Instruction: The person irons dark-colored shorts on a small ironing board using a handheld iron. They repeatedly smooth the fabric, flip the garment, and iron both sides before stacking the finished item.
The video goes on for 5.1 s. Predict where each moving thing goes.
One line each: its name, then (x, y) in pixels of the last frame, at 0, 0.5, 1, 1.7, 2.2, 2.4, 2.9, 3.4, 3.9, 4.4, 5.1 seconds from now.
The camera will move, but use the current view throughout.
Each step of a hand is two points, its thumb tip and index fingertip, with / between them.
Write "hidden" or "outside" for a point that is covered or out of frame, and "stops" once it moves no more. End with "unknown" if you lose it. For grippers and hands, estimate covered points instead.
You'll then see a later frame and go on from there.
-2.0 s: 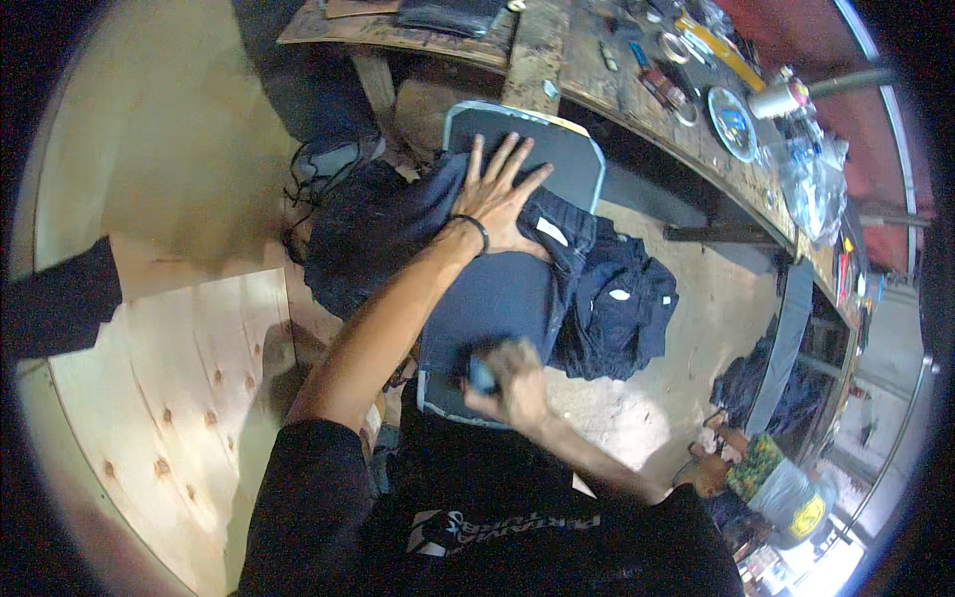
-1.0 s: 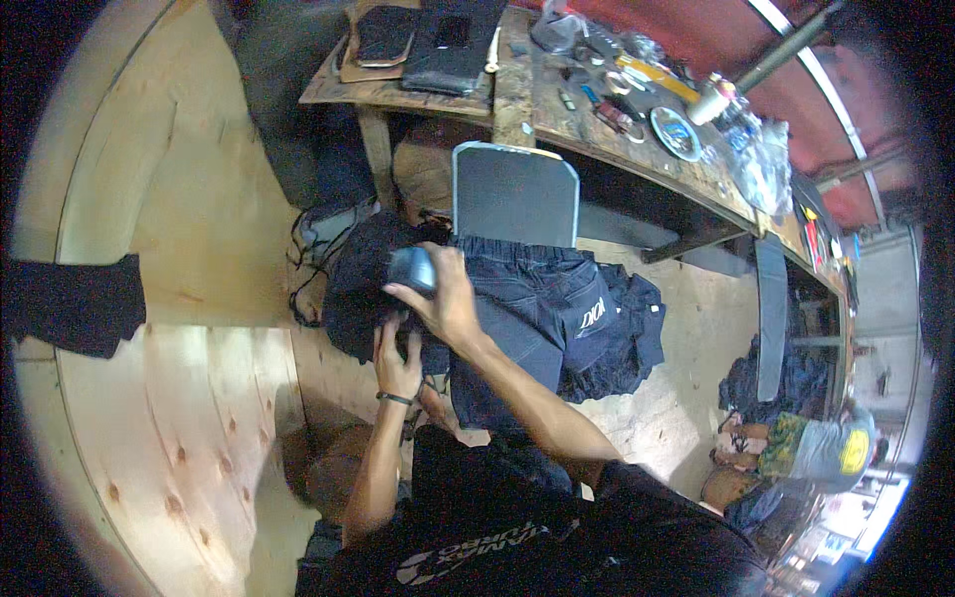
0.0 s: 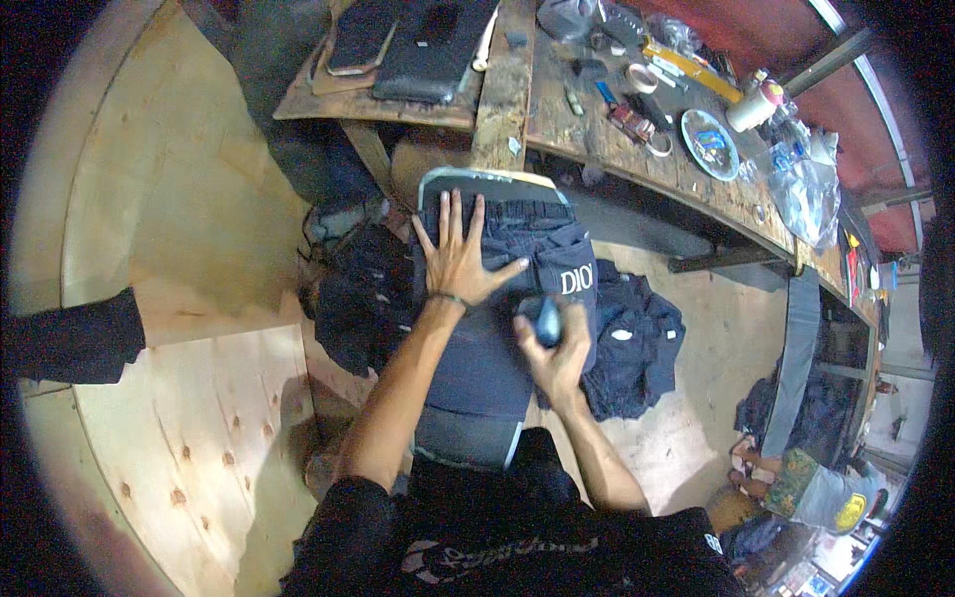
dark denim Dior shorts: (500, 306) (501, 305) (500, 310) (504, 300) (508, 303) (508, 301) (510, 294) (486, 303) (446, 439) (462, 366) (453, 324)
small blue smoothing block: (542, 318) (528, 333) (527, 346) (481, 389) (446, 372) (445, 366) (478, 308) (552, 325) hidden hidden (419, 388)
left hand: (523, 268)/(476, 194) (528, 267)/(484, 185) (533, 262)/(488, 183) (540, 262)/(512, 183) (545, 265)/(545, 192) (543, 265)/(541, 185) (539, 272)/(533, 187) (434, 307)/(416, 298) (382, 446)/(377, 442) (495, 381)/(494, 314) (538, 319)/(560, 240)
right hand: (525, 318)/(553, 300) (508, 325)/(537, 303) (506, 368)/(524, 357) (468, 391)/(488, 377) (436, 381)/(456, 361) (434, 382)/(455, 362) (468, 332)/(487, 305) (530, 329)/(562, 298) (478, 466)/(507, 423) (551, 371)/(549, 384) (424, 385)/(431, 351)

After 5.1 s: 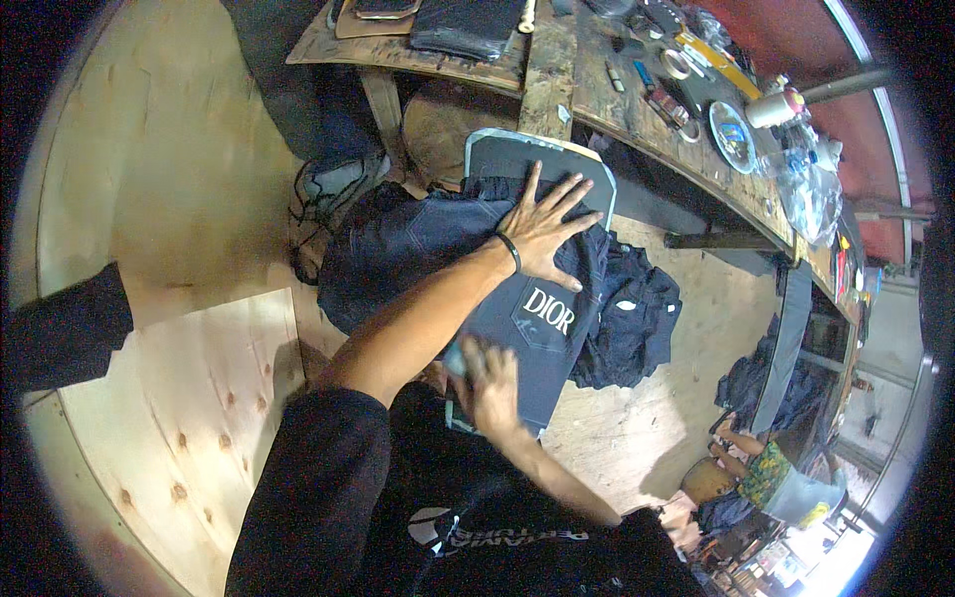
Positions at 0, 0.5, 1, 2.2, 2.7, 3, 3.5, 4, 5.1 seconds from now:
dark denim Dior shorts: (485, 291) (481, 293) (488, 295) (515, 342) (512, 285) (511, 284) (533, 283) (533, 287) (526, 296)
small blue smoothing block: (458, 360) (483, 367) (498, 396) (574, 315) (590, 225) (587, 221) (487, 352) (496, 362) hidden
left hand: (573, 289)/(598, 213) (573, 284)/(595, 209) (568, 279)/(586, 204) (508, 306)/(446, 266) (535, 282)/(500, 257) (519, 278)/(505, 241) (541, 259)/(517, 168) (547, 255)/(523, 157) (499, 253)/(461, 211)
right hand: (461, 357)/(473, 321) (483, 386)/(486, 357) (503, 408)/(502, 376) (551, 300)/(590, 280) (573, 228)/(608, 212) (568, 227)/(603, 210) (476, 366)/(477, 324) (497, 373)/(495, 335) (624, 274)/(612, 272)

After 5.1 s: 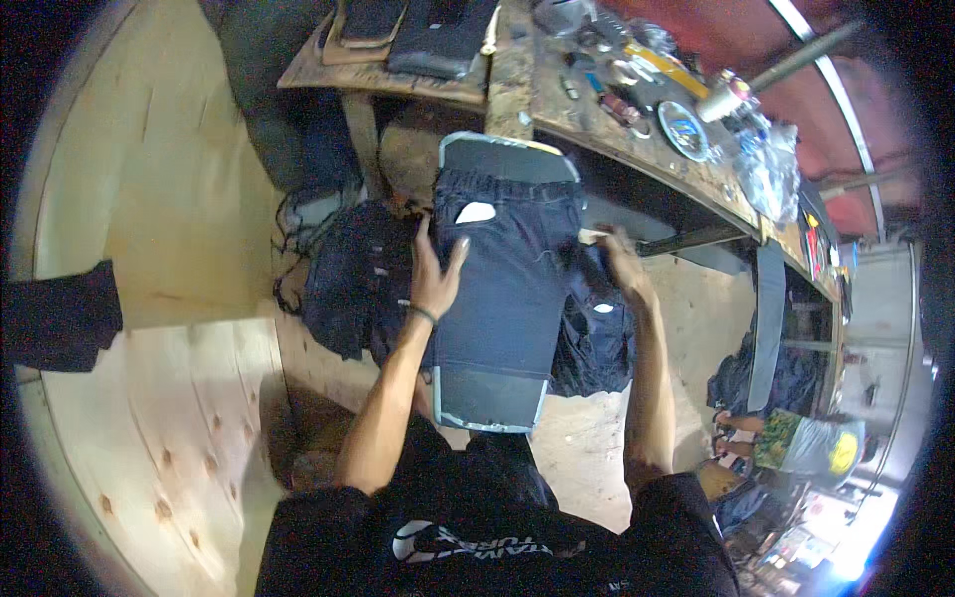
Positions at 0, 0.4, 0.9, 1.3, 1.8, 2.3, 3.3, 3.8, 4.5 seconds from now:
dark denim Dior shorts: (504, 276) (508, 448) (595, 319) (603, 315) stops
dark denim Dior shorts: (363, 284) (363, 284) (363, 284) (376, 278) (471, 462) (492, 367) (469, 295) (473, 301) (482, 304)
small blue smoothing block: hidden (558, 478) (548, 473) (542, 471) (522, 453) (533, 422) (557, 342) stops
left hand: (476, 238)/(439, 204) (486, 486)/(482, 464) (541, 354)/(537, 319) (390, 298)/(391, 290) (453, 454)/(433, 436) (501, 321)/(490, 293) (502, 322)/(502, 288) (517, 332)/(492, 279) (509, 293)/(517, 252)
right hand: (593, 245)/(583, 250) (556, 449)/(547, 458) (620, 364)/(640, 370) (538, 449)/(549, 445) (504, 457)/(517, 441) (542, 348)/(567, 351) (518, 338)/(537, 333) stops

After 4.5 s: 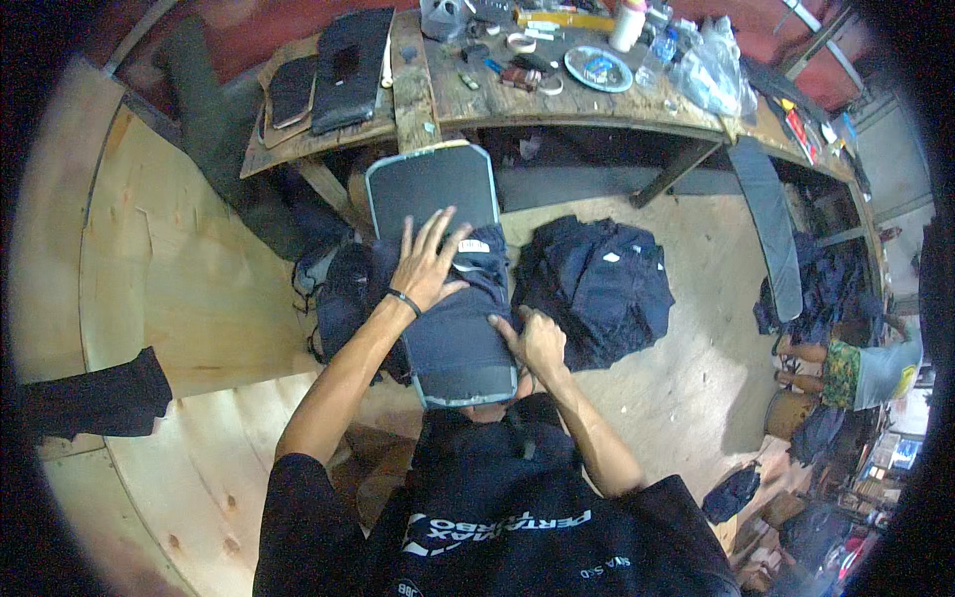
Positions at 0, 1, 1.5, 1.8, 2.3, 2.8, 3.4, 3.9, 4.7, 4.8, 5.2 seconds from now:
dark denim Dior shorts: (440, 301) (430, 299) (435, 284) (437, 275) (416, 283) (421, 288) (428, 285) (449, 332) (443, 315) (429, 315) (428, 263)
small blue smoothing block: (518, 321) (494, 326) (451, 92) (462, 94) stops
dark folded abrasive pad: (534, 64) (534, 64) (534, 64) (535, 63) (452, 384) (451, 394) (473, 373) (444, 352) (388, 258) (423, 253) (451, 164)
left hand: (465, 285)/(456, 247) (473, 271)/(430, 209) (475, 288)/(443, 230) (473, 290)/(444, 236) (479, 280)/(449, 208) (475, 280)/(452, 214) (470, 281)/(448, 214) (446, 373)/(425, 357) (399, 339)/(381, 333) (415, 319)/(375, 306) (458, 238)/(391, 192)
right hand: (491, 320)/(517, 311) (492, 320)/(518, 297) (467, 92)/(475, 75) (532, 59)/(554, 55) (462, 394)/(426, 376) (474, 398)/(428, 370) (483, 381)/(455, 363) (447, 352)/(426, 323) (425, 288)/(397, 236) (434, 273)/(423, 218) (467, 179)/(467, 139)

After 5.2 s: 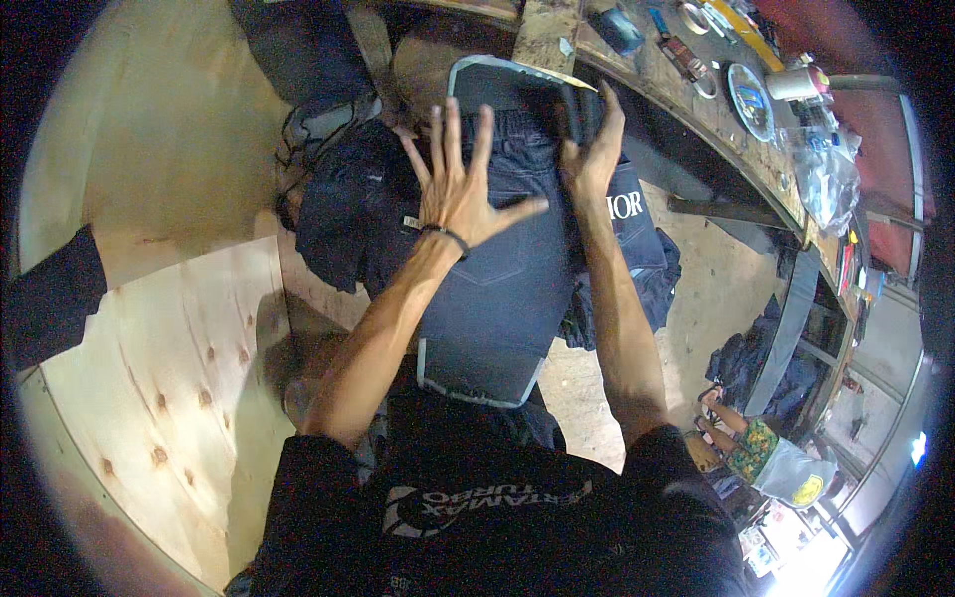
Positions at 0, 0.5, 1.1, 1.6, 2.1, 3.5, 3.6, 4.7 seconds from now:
dark denim Dior shorts: (507, 246) (536, 232) (525, 249) (523, 248) (528, 239) (468, 235) (460, 235) (469, 253)
dark folded abrasive pad: (582, 116) (539, 285) (501, 365) (452, 373) (501, 278) (603, 274) (531, 321) (465, 372)
left hand: (536, 203)/(481, 105) (547, 213)/(520, 104) (558, 208)/(554, 113) (563, 210)/(572, 124) (560, 211)/(566, 118) (537, 265)/(566, 195) (544, 273)/(586, 203) (558, 244)/(597, 169)
right hand: (574, 131)/(605, 90) (528, 319)/(516, 262) (497, 392)/(481, 352) (460, 369)/(438, 338) (491, 320)/(468, 274) (566, 280)/(622, 250) (513, 325)/(533, 279) (471, 403)/(445, 363)

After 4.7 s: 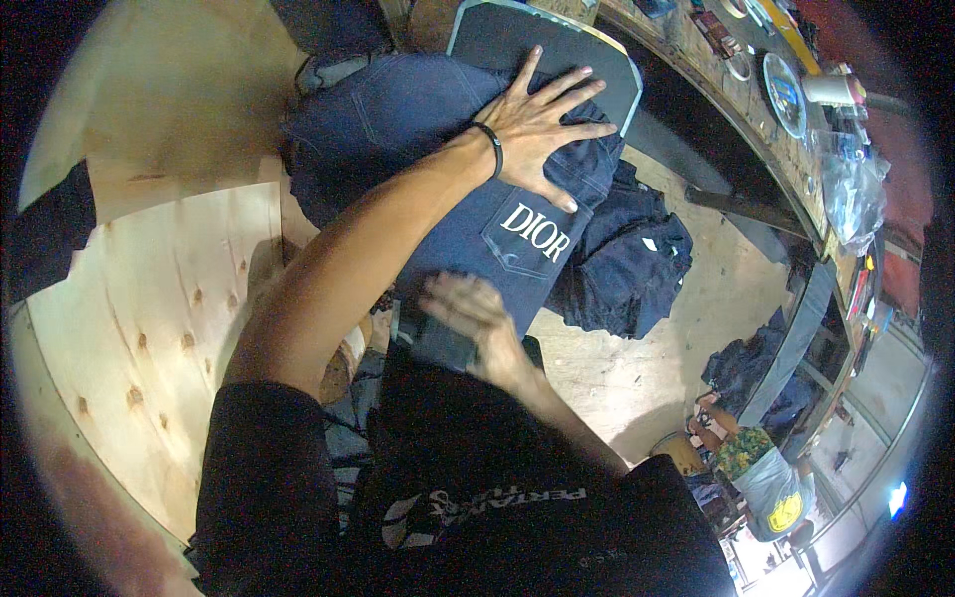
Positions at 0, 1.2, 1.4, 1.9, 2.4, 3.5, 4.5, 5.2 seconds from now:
dark denim Dior shorts: (463, 201) (521, 247) (509, 247) (488, 189) (505, 189) (502, 212) (436, 367) (624, 260)
dark folded abrasive pad: (445, 331) (342, 249) (552, 183) (556, 95) (508, 253) (488, 301) (519, 365) (567, 385)
left hand: (562, 203)/(613, 127) (415, 250)/(396, 208) (467, 175)/(424, 154) (512, 202)/(489, 171) (509, 186)/(491, 106) (523, 164)/(513, 43) (430, 421)/(428, 388) (390, 180)/(385, 163)
right hand: (447, 366)/(422, 317) (362, 234)/(348, 182) (533, 190)/(561, 127) (543, 128)/(575, 74) (500, 245)/(507, 195) (487, 338)/(468, 290) (523, 378)/(541, 367) (563, 378)/(577, 368)

